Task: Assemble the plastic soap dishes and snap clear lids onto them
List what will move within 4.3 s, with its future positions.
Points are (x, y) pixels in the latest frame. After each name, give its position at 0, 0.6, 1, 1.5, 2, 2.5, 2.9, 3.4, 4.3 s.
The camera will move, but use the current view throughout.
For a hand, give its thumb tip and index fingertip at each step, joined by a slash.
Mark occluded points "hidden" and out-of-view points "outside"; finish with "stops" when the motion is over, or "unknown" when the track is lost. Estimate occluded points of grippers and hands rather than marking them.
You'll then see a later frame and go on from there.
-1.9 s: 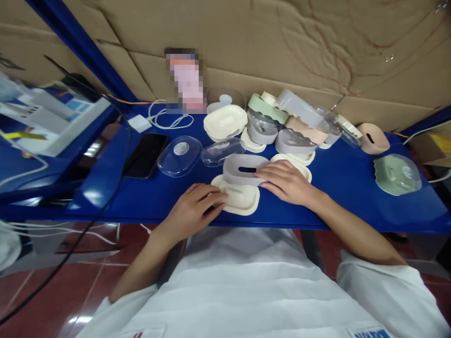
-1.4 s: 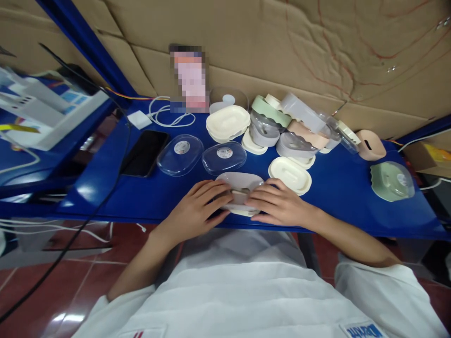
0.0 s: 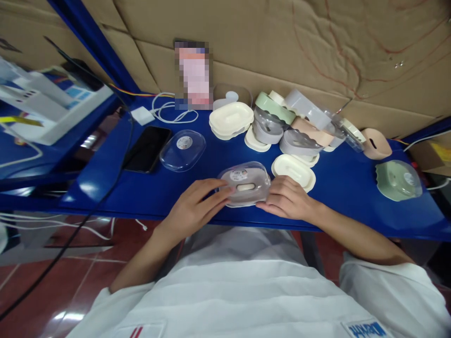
grey slotted soap dish: (245, 189) (246, 186) (244, 184) (244, 183) (302, 178) (342, 172) (350, 176) stops
clear lid with sticker: (244, 179) (245, 179) (245, 179) (245, 179) (304, 173) (343, 167) (351, 172) stops
cream soap dish base: (294, 172) (294, 172) (294, 172) (294, 172) (294, 172) (294, 172) (248, 181) (245, 189) (242, 185)
grey slotted soap dish: (307, 110) (307, 110) (307, 110) (307, 110) (307, 110) (307, 110) (307, 110) (305, 106) (242, 185)
left hand: (223, 200)/(235, 187) (228, 201)/(234, 179) (224, 197)/(239, 178) (225, 198)/(236, 179) (229, 202)/(235, 174) (231, 203)/(237, 188) (230, 205)/(240, 189) (228, 203)/(232, 199) (207, 181)/(210, 159)
right hand: (259, 208)/(256, 203) (256, 208)/(257, 179) (255, 206)/(258, 166) (257, 204)/(248, 170) (304, 200)/(318, 166) (319, 179)/(325, 160) (282, 168)/(278, 140) (305, 132)/(314, 117) (255, 213)/(239, 193)

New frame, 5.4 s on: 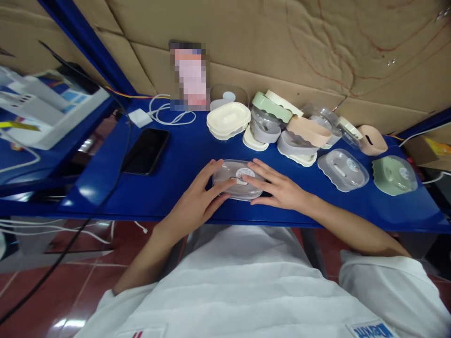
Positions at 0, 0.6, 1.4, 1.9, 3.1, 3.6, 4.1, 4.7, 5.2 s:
grey slotted soap dish: (238, 182) (237, 183) (187, 155) stops
clear lid with sticker: (239, 177) (237, 177) (188, 149) stops
grey slotted soap dish: (296, 146) (296, 146) (289, 146) (230, 178) (234, 175) (237, 179) (235, 186) (234, 180) (235, 180)
cream soap dish base: (304, 161) (304, 161) (292, 160) (287, 160) (236, 210) (238, 204) (236, 187) (233, 181) (234, 181)
left hand: (224, 195)/(236, 181) (225, 197)/(234, 179) (214, 186)/(216, 164) (231, 205)/(238, 188) (225, 201)/(234, 192) (225, 204)/(232, 195) (228, 206)/(230, 202) (226, 202)/(231, 198) (224, 201)/(231, 196)
right hand: (253, 201)/(241, 177) (256, 199)/(242, 183) (283, 157)/(280, 145) (268, 178)/(269, 176) (258, 220)/(250, 200) (256, 208)/(248, 205) (254, 199)/(242, 195) (270, 125)/(274, 107) (300, 111)/(294, 95)

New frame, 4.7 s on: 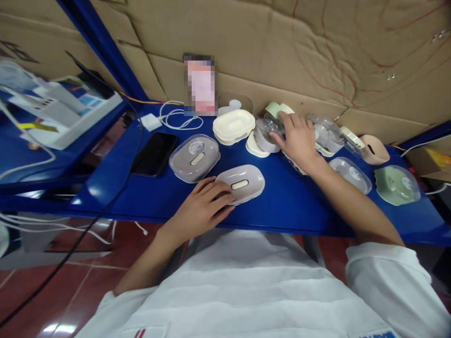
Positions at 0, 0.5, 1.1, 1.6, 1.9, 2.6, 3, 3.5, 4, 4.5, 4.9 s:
grey slotted soap dish: (240, 184) (241, 184) (241, 183) (238, 179) (238, 180) (231, 180) (217, 174) (202, 182) (188, 179) stops
clear lid with sticker: hidden (293, 118) (242, 178) (238, 173) (238, 174) (231, 176) (217, 169) (202, 176) (187, 173) stops
grey slotted soap dish: (268, 137) (268, 137) (268, 137) (268, 137) (268, 137) (268, 137) (267, 157) (267, 171) (262, 181) (258, 171) (248, 178)
cream soap dish base: (255, 148) (255, 148) (255, 148) (255, 148) (255, 148) (255, 148) (250, 165) (247, 178) (241, 181) (248, 186) (248, 179)
clear lid with sticker: (270, 127) hidden hidden hidden hidden hidden (271, 138) stops
left hand: (231, 205)/(236, 202) (229, 205)/(236, 200) (226, 196)/(231, 180) (224, 192)/(225, 175) (226, 193)/(224, 179) (225, 196)/(231, 186) (220, 193)/(227, 185) (225, 202)/(232, 200) (218, 200)/(233, 189) (240, 213)/(250, 191) (239, 212)/(248, 187)
right hand: (275, 133)/(280, 115) (305, 121)/(300, 105) (258, 205)/(250, 168) (255, 192)/(242, 171) (254, 196)/(241, 176) (256, 188)/(247, 164) (263, 177)/(258, 165) (266, 201)/(254, 174) (258, 205)/(245, 188) (269, 188)/(256, 174) (257, 196)/(244, 185)

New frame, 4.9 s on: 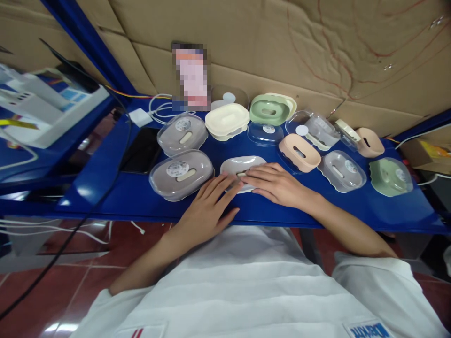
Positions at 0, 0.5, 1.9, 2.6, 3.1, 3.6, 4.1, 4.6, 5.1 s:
grey slotted soap dish: (182, 177) (182, 177) (182, 177) (182, 177) (185, 173) (209, 158) (207, 160) (207, 159) (211, 157)
clear lid with sticker: (180, 171) (180, 171) (180, 171) (180, 171) (185, 168) (209, 152) (204, 155) (206, 153) (209, 151)
grey slotted soap dish: (243, 173) (241, 176) (240, 183) (241, 175) (244, 169) (250, 166) (235, 143) (205, 128) (205, 128)
clear lid with sticker: (300, 123) (300, 123) (240, 178) (242, 171) (245, 165) (251, 161) (236, 136) (205, 121) (205, 121)
cream soap dish base: (227, 120) (227, 120) (227, 120) (227, 120) (227, 120) (227, 120) (227, 120) (230, 110) (265, 147)
left hand: (235, 208)/(244, 183) (233, 204)/(241, 191) (229, 201)/(235, 183) (226, 200)/(234, 184) (191, 189)/(193, 182) (205, 186)/(215, 174) (208, 186)/(212, 174) (210, 188)/(214, 181) (215, 195)/(226, 183)
right hand: (253, 191)/(240, 180) (261, 179)/(252, 168) (254, 199)/(239, 182) (250, 193)/(242, 172) (250, 189)/(244, 166) (254, 183)/(249, 160) (240, 160)/(237, 132) (236, 123)/(227, 114) (267, 160)/(264, 153)

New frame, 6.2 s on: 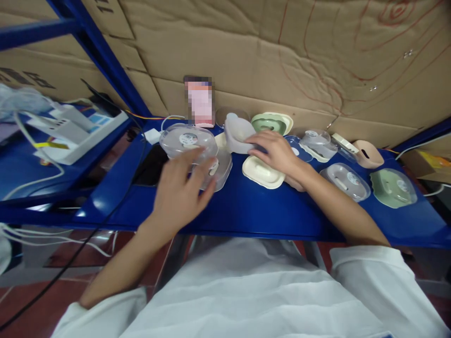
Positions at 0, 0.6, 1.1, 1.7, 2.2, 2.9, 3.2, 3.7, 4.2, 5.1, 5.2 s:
cream soap dish base: (264, 172) (261, 201) (246, 197) (249, 195) (249, 199) hidden hidden hidden hidden hidden hidden
grey slotted soap dish: (240, 134) (267, 165) (247, 196) (248, 194) (249, 198) (247, 196) (247, 197) (227, 207) (196, 198) (192, 196) (192, 194)
clear lid with sticker: (264, 146) (264, 146) (264, 146) (264, 146) (263, 159) (249, 186) (247, 191) (228, 203) (196, 194) (193, 190) (193, 189)
cream soap dish base: (221, 143) (221, 143) (221, 143) (221, 143) (221, 143) (221, 143) (221, 143) (221, 143) (231, 136) (244, 144) (249, 151)
left hand: (214, 179)/(218, 156) (245, 213)/(253, 214) (243, 214)/(250, 200) (242, 212)/(248, 202) (242, 214)/(247, 206) (239, 211)/(249, 193) (239, 211)/(247, 194) (215, 223)/(224, 207) (186, 213)/(191, 195) (208, 213)/(217, 211) (207, 210)/(217, 208)
right hand: (248, 153)/(243, 145) (283, 183)/(276, 175) (261, 215)/(248, 200) (269, 181)/(259, 162) (265, 175)/(264, 156) (263, 206)/(252, 193) (265, 213)/(251, 208) (264, 210)/(251, 197) (251, 155)/(238, 142) (247, 152)/(250, 151) (251, 161)/(256, 161)

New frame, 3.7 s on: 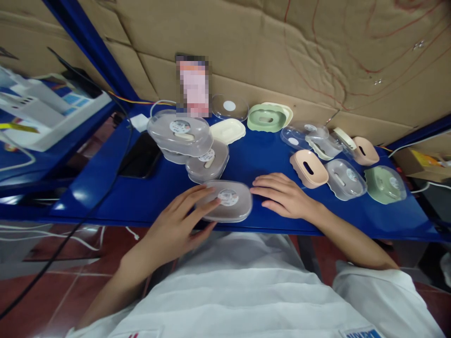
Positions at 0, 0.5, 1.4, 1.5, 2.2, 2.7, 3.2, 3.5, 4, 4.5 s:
grey slotted soap dish: (224, 203) (190, 193) (186, 190) stops
clear lid with sticker: (225, 198) (191, 188) (187, 184) stops
cream soap dish base: (228, 131) (229, 127) (243, 137) (249, 144) (255, 191) (252, 191) (248, 191) (252, 190) stops
peach slotted soap dish: (309, 168) (309, 168) (309, 168) (309, 168) (277, 172) (248, 185) (249, 187) (252, 190) stops
clear lid with sticker: (295, 138) (295, 138) (295, 138) (295, 138) (295, 138) (295, 138) (295, 138) (295, 138) (290, 151) (285, 159)
left hand: (210, 218)/(221, 202) (179, 208)/(185, 190) (203, 208)/(213, 206) (202, 205)/(213, 203) (237, 216)/(252, 210) (235, 210)/(253, 199) (237, 211)/(253, 202) (239, 211)/(252, 203) (243, 211)/(252, 202) (243, 211)/(252, 202)
right hand: (262, 206)/(249, 192) (248, 149)/(235, 134) (245, 146)/(248, 144) (249, 155)/(254, 155) (274, 184)/(269, 172) (255, 212)/(240, 200) (258, 210)/(241, 204) (270, 185)/(257, 174) (293, 153)/(288, 152) (285, 164)/(285, 150)

